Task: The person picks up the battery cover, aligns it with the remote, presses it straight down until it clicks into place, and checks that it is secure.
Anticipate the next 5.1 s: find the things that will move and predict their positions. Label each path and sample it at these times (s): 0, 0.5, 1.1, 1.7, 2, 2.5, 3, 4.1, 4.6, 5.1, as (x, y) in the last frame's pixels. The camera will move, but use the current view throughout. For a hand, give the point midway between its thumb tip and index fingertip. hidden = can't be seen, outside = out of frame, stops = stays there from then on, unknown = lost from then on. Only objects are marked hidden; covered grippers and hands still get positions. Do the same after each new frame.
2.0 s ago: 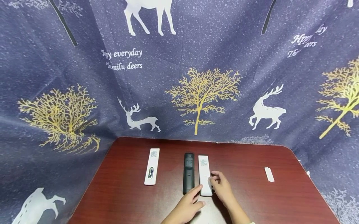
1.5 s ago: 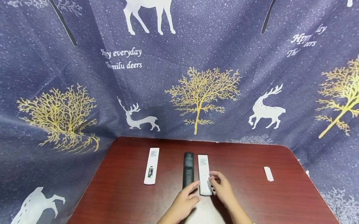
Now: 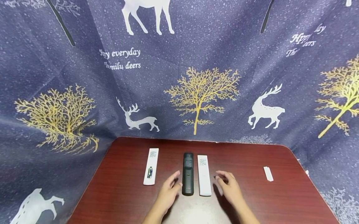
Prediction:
left hand: (179, 178) (173, 174) (164, 172) (156, 170) (154, 170) (150, 171) (147, 172) (145, 173) (146, 174) (148, 175)
right hand: (216, 175) (220, 174) (228, 171) (237, 170) (242, 170) (249, 170) (255, 171) (268, 172) stops

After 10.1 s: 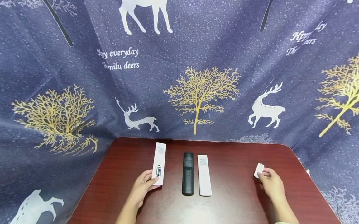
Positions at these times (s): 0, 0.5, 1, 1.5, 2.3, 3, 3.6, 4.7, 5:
white remote control: (159, 164) (163, 164) (166, 165) (169, 165) (175, 165) (180, 166) (184, 168) (192, 170) (192, 170)
white battery cover: (259, 170) (255, 172) (250, 173) (246, 172) (237, 173) (224, 176) (215, 177) (202, 177) (199, 177)
left hand: (155, 175) (159, 177) (162, 176) (165, 177) (171, 176) (176, 178) (180, 179) (186, 181) (187, 182)
right hand: (261, 173) (258, 174) (253, 173) (248, 171) (238, 171) (225, 173) (215, 174) (203, 174) (200, 175)

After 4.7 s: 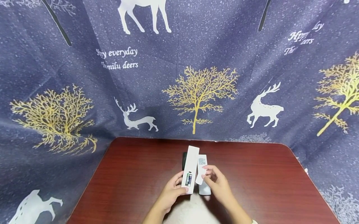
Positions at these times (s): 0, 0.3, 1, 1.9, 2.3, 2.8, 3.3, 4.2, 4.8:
white battery cover: (201, 176) (198, 177) (194, 179) (193, 180) stops
right hand: (202, 173) (199, 174) (195, 176) (193, 178) (193, 178) (193, 178) (195, 175) stops

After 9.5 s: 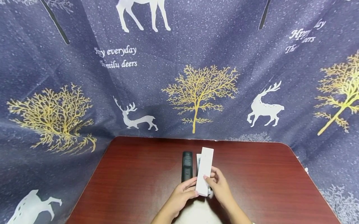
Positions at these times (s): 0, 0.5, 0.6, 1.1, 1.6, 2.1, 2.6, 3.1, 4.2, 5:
white remote control: (205, 171) (208, 170) (209, 170) (211, 170) (213, 171) (216, 172) (217, 172) (218, 173) stops
white battery cover: (203, 182) (207, 182) (208, 182) (210, 181) (213, 182) (216, 182) (218, 183) (219, 183) stops
left hand: (198, 186) (201, 189) (201, 189) (203, 191) (206, 193) (210, 196) (212, 197) (214, 200) (218, 204) (218, 205)
right hand: (205, 172) (210, 171) (210, 171) (212, 171) (215, 171) (217, 172) (219, 173) (220, 174) (221, 175) (223, 177)

